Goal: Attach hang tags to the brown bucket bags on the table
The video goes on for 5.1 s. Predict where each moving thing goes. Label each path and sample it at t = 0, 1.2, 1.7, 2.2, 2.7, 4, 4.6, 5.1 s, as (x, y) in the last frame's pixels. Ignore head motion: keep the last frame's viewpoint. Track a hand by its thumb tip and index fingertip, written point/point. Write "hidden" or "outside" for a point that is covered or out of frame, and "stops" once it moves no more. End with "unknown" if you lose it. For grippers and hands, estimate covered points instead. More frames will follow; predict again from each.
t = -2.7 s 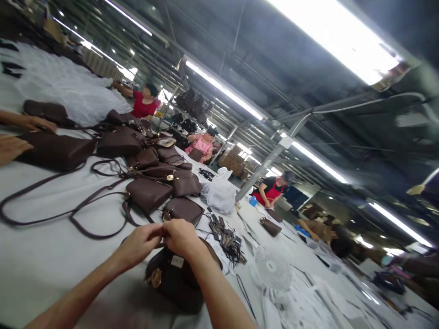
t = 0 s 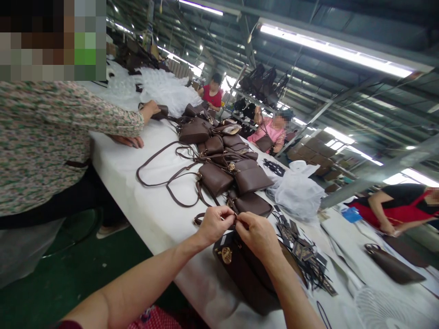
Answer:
brown bucket bag with strap and gold charm: (251, 272) (251, 272) (263, 264) (263, 260) (246, 268) (243, 262) (247, 268) (257, 279)
black hang tag: (222, 241) (223, 240) (228, 230) (233, 220) (237, 210) hidden (206, 273) (206, 273)
left hand: (233, 218)/(236, 222) (235, 220)/(235, 219) (228, 217)/(228, 217) (231, 212)/(236, 212) (225, 211)/(233, 210) (211, 214)/(218, 210) (221, 236)/(215, 248) (206, 232)/(217, 225)
right hand: (239, 220)/(240, 229) (245, 219)/(244, 222) (229, 244)/(225, 249) (224, 238)/(219, 239) (236, 209)/(238, 214) (248, 230)/(248, 214) (259, 246)/(255, 229) (269, 267)/(263, 241)

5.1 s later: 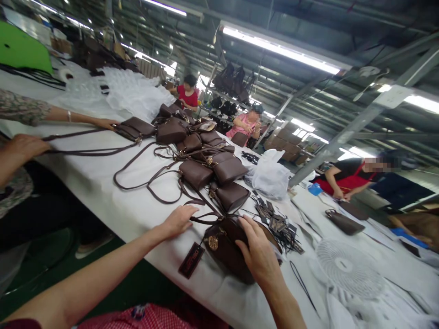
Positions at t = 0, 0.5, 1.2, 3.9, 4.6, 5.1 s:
brown bucket bag with strap and gold charm: (235, 251) (241, 250) (232, 249) (264, 213) (251, 198) (252, 192)
left hand: (190, 224)/(200, 216) (186, 210)/(199, 200) (185, 184)/(198, 182) (240, 196)/(244, 196) (228, 156)/(220, 163) (219, 144)/(213, 157)
right hand: (244, 239)/(238, 220) (185, 216)/(189, 205) (206, 211)/(211, 219) (283, 201)/(283, 174) (314, 177)/(316, 196) unknown

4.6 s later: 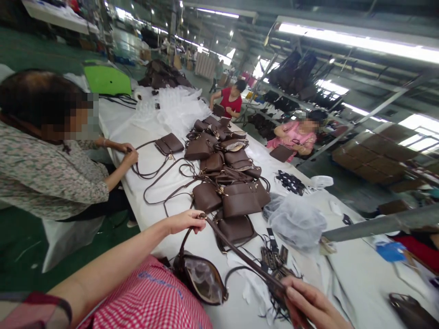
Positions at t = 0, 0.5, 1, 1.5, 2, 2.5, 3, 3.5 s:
brown bucket bag with strap and gold charm: (202, 279) (205, 273) (206, 267) (209, 264) (206, 253) (211, 261) (216, 260) (223, 256)
left hand: (207, 224)/(202, 224) (210, 202)/(205, 210) (219, 240)/(222, 237) (228, 217)/(230, 223) (215, 196)/(212, 197) (234, 249)/(232, 247) (231, 257)/(226, 253) (227, 254)/(225, 253)

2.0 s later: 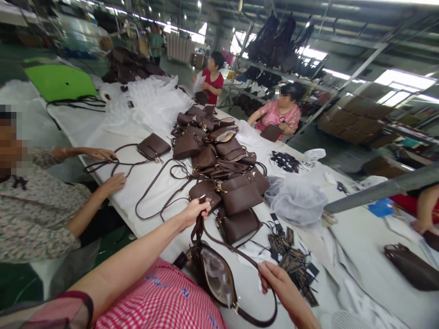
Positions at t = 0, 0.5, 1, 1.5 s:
brown bucket bag with strap and gold charm: (214, 274) (222, 285) (227, 281) (234, 271)
left hand: (213, 204)/(210, 204) (245, 265)/(242, 263) (242, 273)/(237, 269) (238, 271)/(235, 267)
right hand: (254, 261)/(259, 280) (247, 245)/(244, 240) (238, 267)/(236, 232) (242, 264)/(246, 259)

